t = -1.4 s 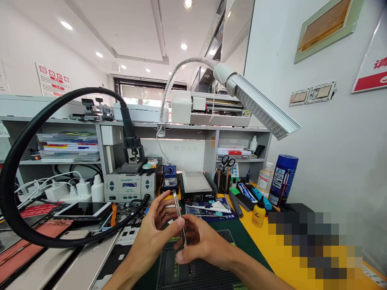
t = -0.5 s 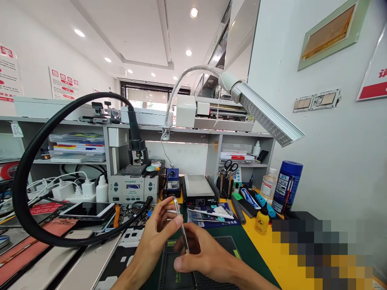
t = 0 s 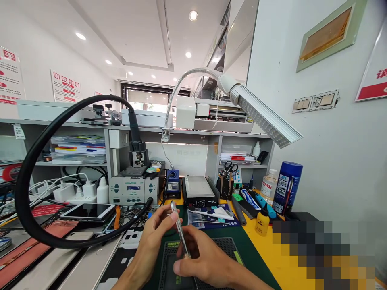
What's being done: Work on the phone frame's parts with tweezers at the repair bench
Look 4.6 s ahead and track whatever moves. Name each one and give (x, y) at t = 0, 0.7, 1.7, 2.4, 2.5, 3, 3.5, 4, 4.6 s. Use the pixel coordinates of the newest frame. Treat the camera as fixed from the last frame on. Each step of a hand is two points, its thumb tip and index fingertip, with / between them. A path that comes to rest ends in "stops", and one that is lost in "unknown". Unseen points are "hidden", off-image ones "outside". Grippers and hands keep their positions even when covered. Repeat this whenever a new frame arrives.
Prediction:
right hand: (174, 272)/(176, 244) (174, 271)/(177, 246) (177, 262)/(177, 241) (177, 263)/(175, 241) (178, 263)/(175, 241) (178, 263)/(175, 240) (180, 263)/(174, 236) (180, 264)/(177, 242) (178, 266)/(177, 248)

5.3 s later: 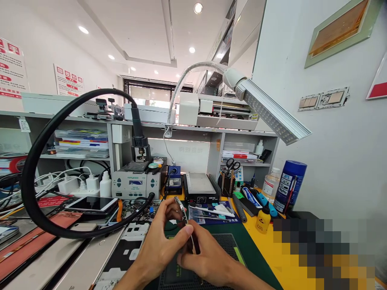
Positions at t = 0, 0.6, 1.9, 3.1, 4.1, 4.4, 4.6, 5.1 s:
silver phone frame: (190, 234) (191, 234) (183, 231) (173, 228) (174, 225) stops
left hand: (187, 221)/(179, 201) (192, 228)/(179, 200) (183, 213)/(177, 198) (167, 198)/(192, 203) stops
right hand: (181, 259)/(180, 241) (181, 260)/(174, 230) (171, 248)/(172, 229) (173, 243)/(170, 254) (175, 237)/(170, 247) stops

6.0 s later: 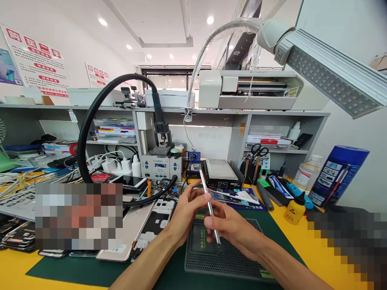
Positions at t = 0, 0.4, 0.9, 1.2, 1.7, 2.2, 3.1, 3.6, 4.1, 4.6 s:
silver phone frame: (210, 207) (209, 211) (209, 212) (210, 210) (211, 206) (217, 217) stops
left hand: (208, 194)/(206, 183) (208, 197)/(207, 185) (207, 198)/(207, 190) (211, 200)/(209, 190) (217, 209)/(214, 194) (226, 227)/(217, 194) (225, 228)/(217, 194) (225, 226)/(215, 192) (227, 231)/(217, 193) (226, 221)/(216, 192)
right hand: (204, 217)/(201, 208) (203, 227)/(199, 208) (203, 229)/(200, 212) (204, 226)/(199, 210) (211, 198)/(207, 193) (212, 206)/(207, 200) (212, 205)/(206, 199) (213, 205)/(207, 196) (215, 197)/(208, 199) (217, 196)/(211, 198)

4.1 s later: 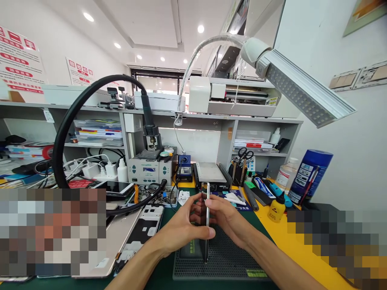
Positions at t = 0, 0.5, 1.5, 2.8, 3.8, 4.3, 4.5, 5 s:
left hand: (216, 234)/(207, 196) (215, 224)/(205, 195) (217, 229)/(205, 191) (207, 204)/(203, 184) (206, 207)/(204, 181) (206, 203)/(199, 180) (209, 204)/(202, 183) (209, 206)/(209, 190)
right hand: (204, 201)/(198, 202) (206, 200)/(200, 201) (207, 199)/(201, 192) (209, 200)/(203, 192) (204, 201)/(202, 180) (202, 205)/(200, 187) stops

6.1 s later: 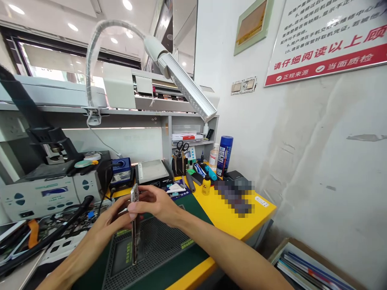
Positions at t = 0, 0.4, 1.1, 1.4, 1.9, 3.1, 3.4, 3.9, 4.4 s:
left hand: (137, 203)/(139, 191) (137, 206)/(137, 193) (139, 204)/(140, 192) (139, 205)/(141, 191) (139, 205)/(142, 191) (137, 213)/(144, 195) stops

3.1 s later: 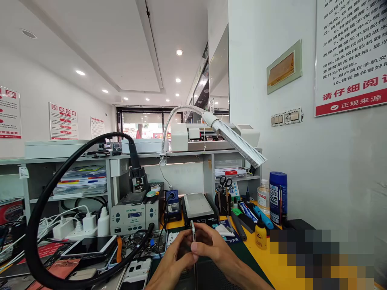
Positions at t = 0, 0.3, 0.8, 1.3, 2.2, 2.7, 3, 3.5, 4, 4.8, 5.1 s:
silver phone frame: (195, 258) (195, 257) (195, 258) (195, 259) (195, 263) (196, 262) (195, 263) (195, 263) (195, 263) (197, 268) (197, 267)

